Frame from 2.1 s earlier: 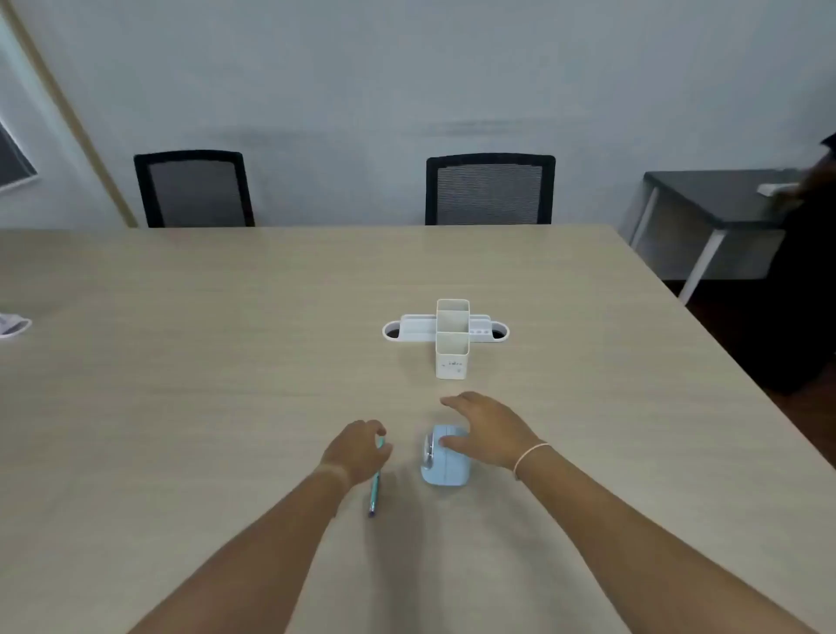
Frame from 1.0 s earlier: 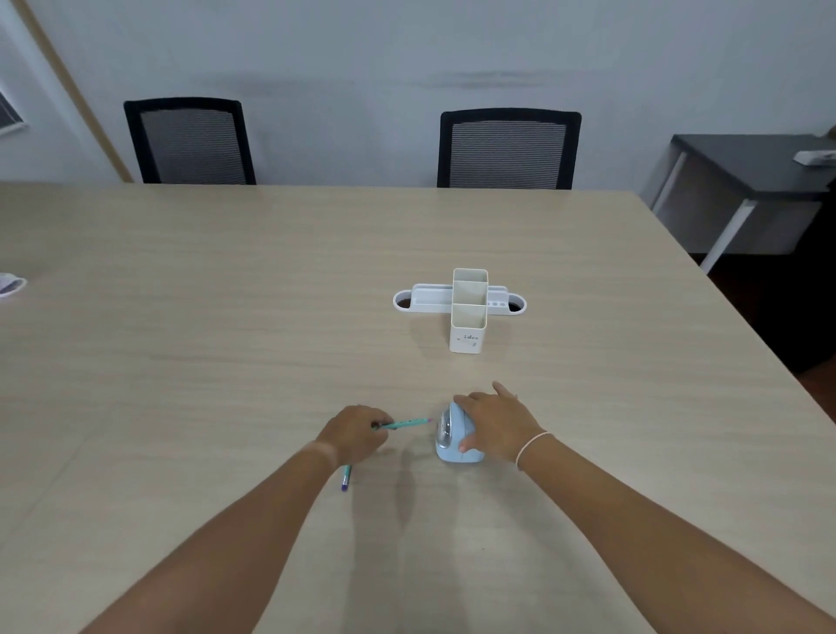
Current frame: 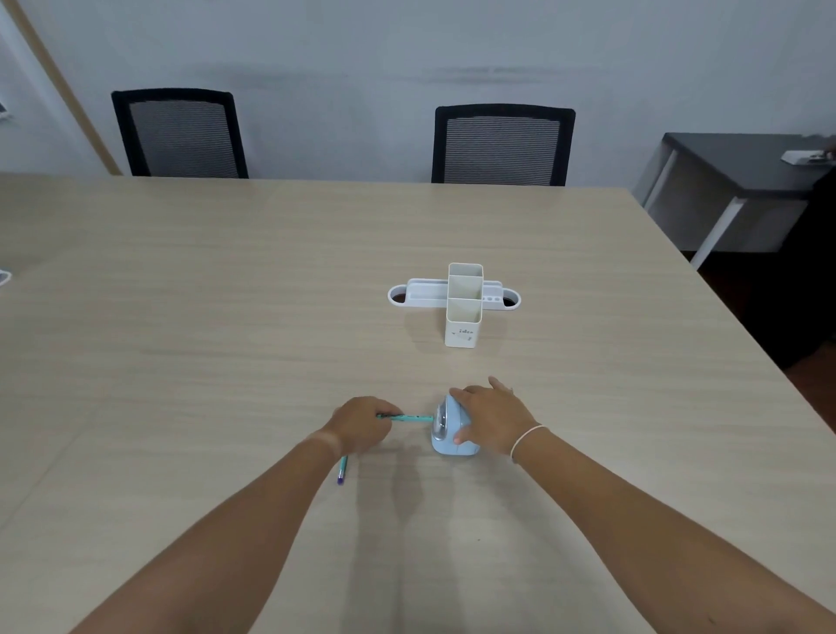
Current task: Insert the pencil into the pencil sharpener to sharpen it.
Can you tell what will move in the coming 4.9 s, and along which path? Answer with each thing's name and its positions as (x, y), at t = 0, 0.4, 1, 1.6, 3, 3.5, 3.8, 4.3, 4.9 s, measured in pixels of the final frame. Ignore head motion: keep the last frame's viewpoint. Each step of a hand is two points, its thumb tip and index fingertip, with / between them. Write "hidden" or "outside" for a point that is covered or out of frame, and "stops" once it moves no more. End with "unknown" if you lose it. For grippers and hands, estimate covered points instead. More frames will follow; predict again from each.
teal pencil: (397, 418) (410, 417) (428, 415) (423, 411) stops
light blue crank pencil sharpener: (455, 426) (455, 426) (456, 426) (459, 425) (477, 422) stops
left hand: (380, 420)/(404, 419) (399, 413)/(408, 428) (415, 415)/(425, 430) (417, 403)/(423, 388) (475, 442)/(469, 407) stops
right hand: (453, 435)/(451, 387) (453, 434)/(450, 387) (450, 433)/(450, 384) (449, 428)/(456, 368) (511, 394)/(505, 402) (514, 410)/(507, 420) (507, 435)/(504, 445) (508, 427)/(504, 437) (508, 442)/(501, 448)

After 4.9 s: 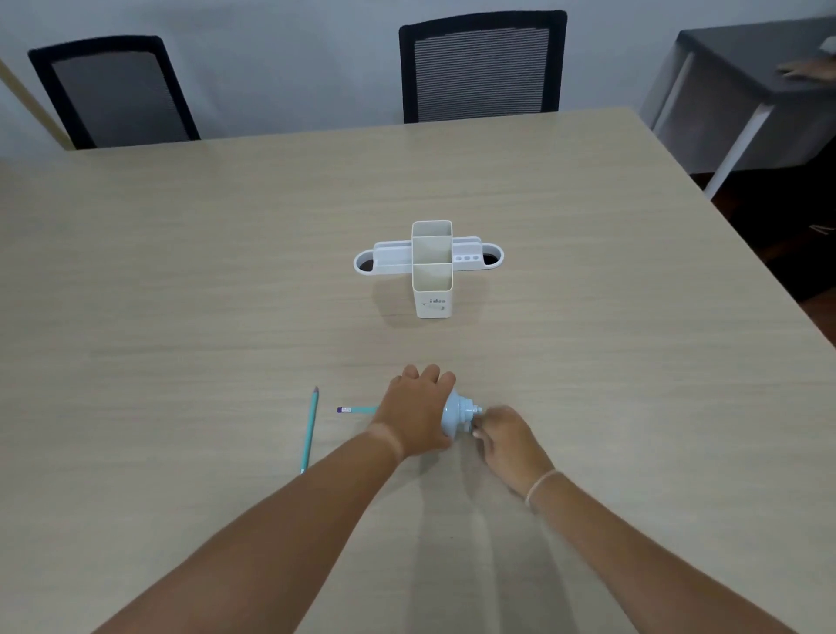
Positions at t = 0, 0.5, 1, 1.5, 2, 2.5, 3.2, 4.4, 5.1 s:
right hand: (484, 426)/(478, 431) (489, 420)/(481, 429) (487, 417)/(481, 427) (487, 419)/(483, 428) (487, 401)/(483, 411) (485, 379)/(480, 388) (489, 435)/(486, 447) (489, 378)/(479, 380) (488, 437)/(483, 449)

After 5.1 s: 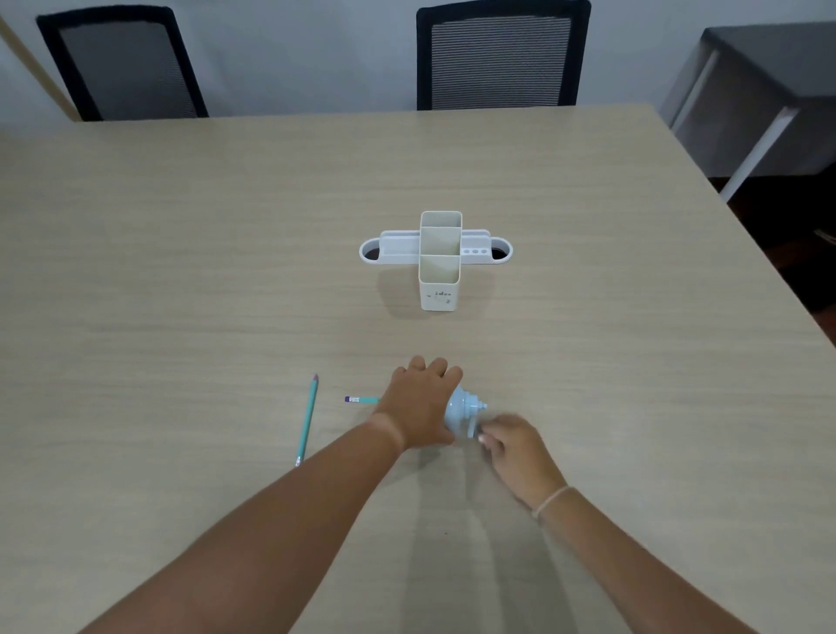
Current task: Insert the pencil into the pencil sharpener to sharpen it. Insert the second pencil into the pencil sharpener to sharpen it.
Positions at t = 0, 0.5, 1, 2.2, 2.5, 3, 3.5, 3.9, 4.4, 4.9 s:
teal pencil: (375, 400) (375, 400) (375, 400) (389, 399) (376, 401) (337, 408) (354, 427) stops
teal pencil: (307, 421) (307, 421) (307, 421) (307, 421) (307, 421) (307, 421) (307, 421) (298, 424) (310, 414) (349, 406)
light blue crank pencil sharpener: (449, 408) (449, 405) (448, 407) (426, 411) stops
left hand: (451, 428)/(450, 385) (452, 430)/(451, 385) (454, 429)/(450, 386) (383, 394)/(393, 393) (362, 392)/(370, 396) (334, 422)/(336, 427) (352, 438)/(355, 431) (315, 412)/(307, 409) (318, 414)/(318, 406) (337, 400)/(354, 401)
right hand: (488, 434)/(483, 446) (489, 417)/(483, 424) (497, 384)/(486, 385) (418, 419)/(415, 379) (423, 415)/(413, 369) (424, 412)/(415, 377) (425, 412)/(415, 380) (425, 411)/(414, 373) (425, 413)/(415, 380) (425, 417)/(417, 381)

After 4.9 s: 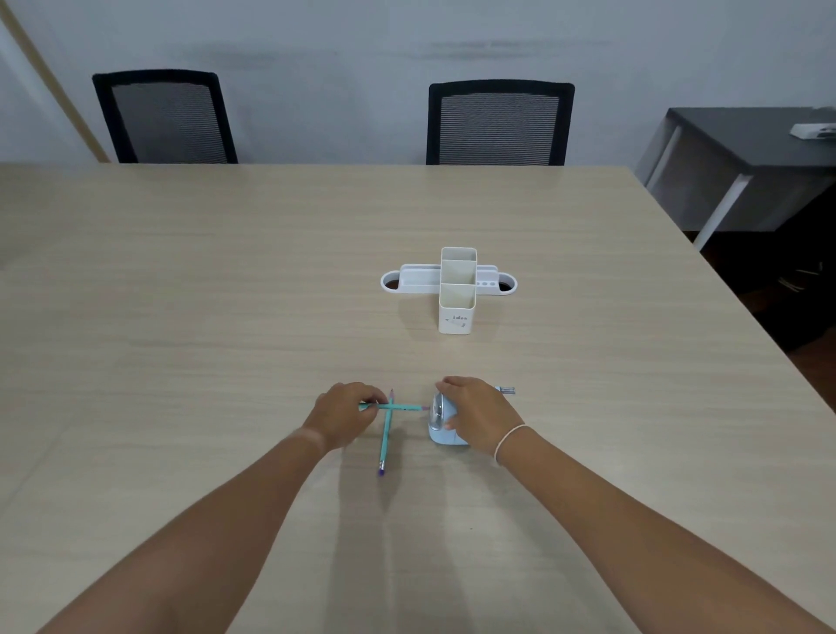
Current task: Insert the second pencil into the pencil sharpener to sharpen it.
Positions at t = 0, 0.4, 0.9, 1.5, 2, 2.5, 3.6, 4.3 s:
teal pencil: (388, 407) (405, 406) (412, 404) (421, 406) (415, 405) stops
light blue crank pencil sharpener: (452, 416) (453, 416) (452, 415) (452, 415) (462, 412) stops
left hand: (371, 406)/(385, 408) (396, 406)/(407, 408) (400, 404)/(401, 412) (416, 410)/(420, 415) (455, 421)/(465, 375) (475, 439)/(468, 395) stops
right hand: (452, 420)/(443, 390) (451, 419)/(442, 388) (449, 415)/(437, 377) (447, 414)/(435, 373) (514, 386)/(500, 365) (509, 399)/(505, 398) (506, 379)/(502, 387) (504, 420)/(500, 426)

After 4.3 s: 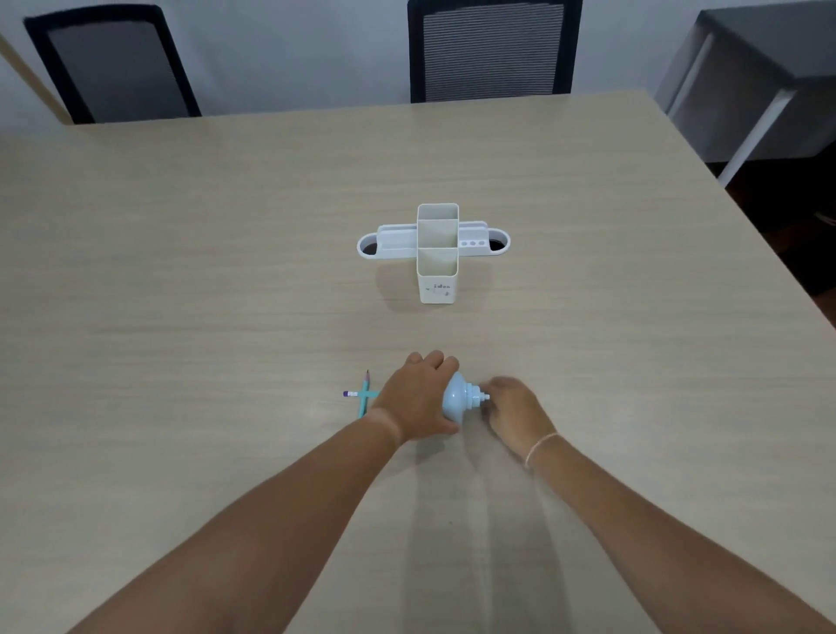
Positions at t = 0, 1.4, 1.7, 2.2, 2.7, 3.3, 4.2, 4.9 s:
right hand: (489, 400)/(485, 408) (492, 439)/(481, 442) (495, 365)/(486, 366) (495, 368)/(486, 372) (498, 390)/(486, 393) (495, 371)/(487, 376) (488, 431)/(485, 445) (497, 407)/(482, 410)

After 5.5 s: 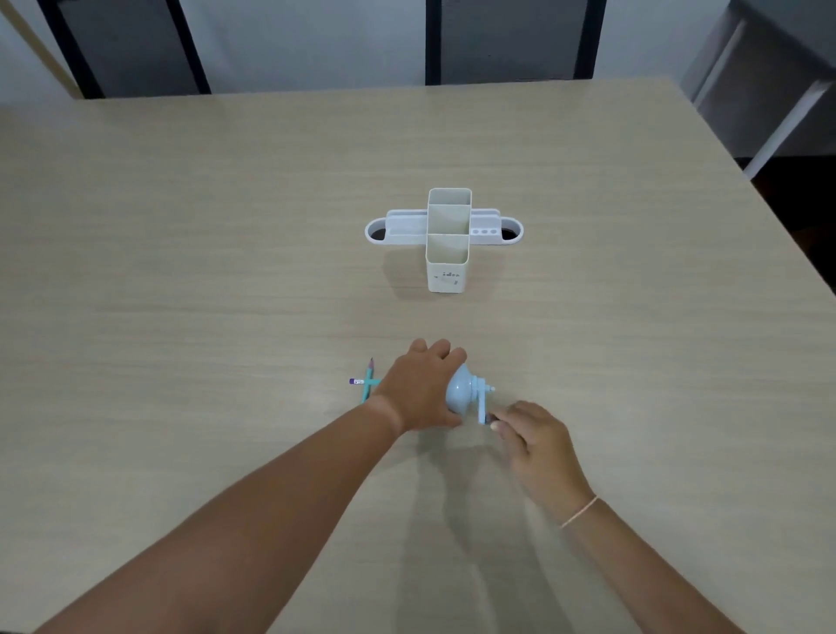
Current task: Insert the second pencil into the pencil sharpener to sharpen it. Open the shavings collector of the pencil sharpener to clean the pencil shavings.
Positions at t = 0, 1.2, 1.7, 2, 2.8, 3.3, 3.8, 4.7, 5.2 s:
teal pencil: (378, 382) (378, 382) (378, 382) (378, 382) (392, 382) (373, 382) (310, 380) (326, 405) (318, 445)
light blue crank pencil sharpener: (451, 387) (452, 388) (452, 389) (449, 389) (432, 395) (431, 395) (433, 396) (433, 396) (441, 394)
left hand: (458, 420)/(456, 369) (458, 421)/(458, 369) (459, 423)/(456, 369) (463, 424)/(465, 343) (383, 379)/(395, 363) (368, 369)/(377, 370) (297, 385)/(303, 390) (331, 410)/(328, 402) (401, 359)/(398, 338)
right hand: (498, 419)/(485, 423) (497, 430)/(485, 433) (509, 373)/(497, 370) (505, 372)/(501, 352) (417, 398)/(423, 358) (429, 398)/(425, 360) (427, 400)/(423, 363) (428, 398)/(423, 360) (511, 336)/(512, 303)

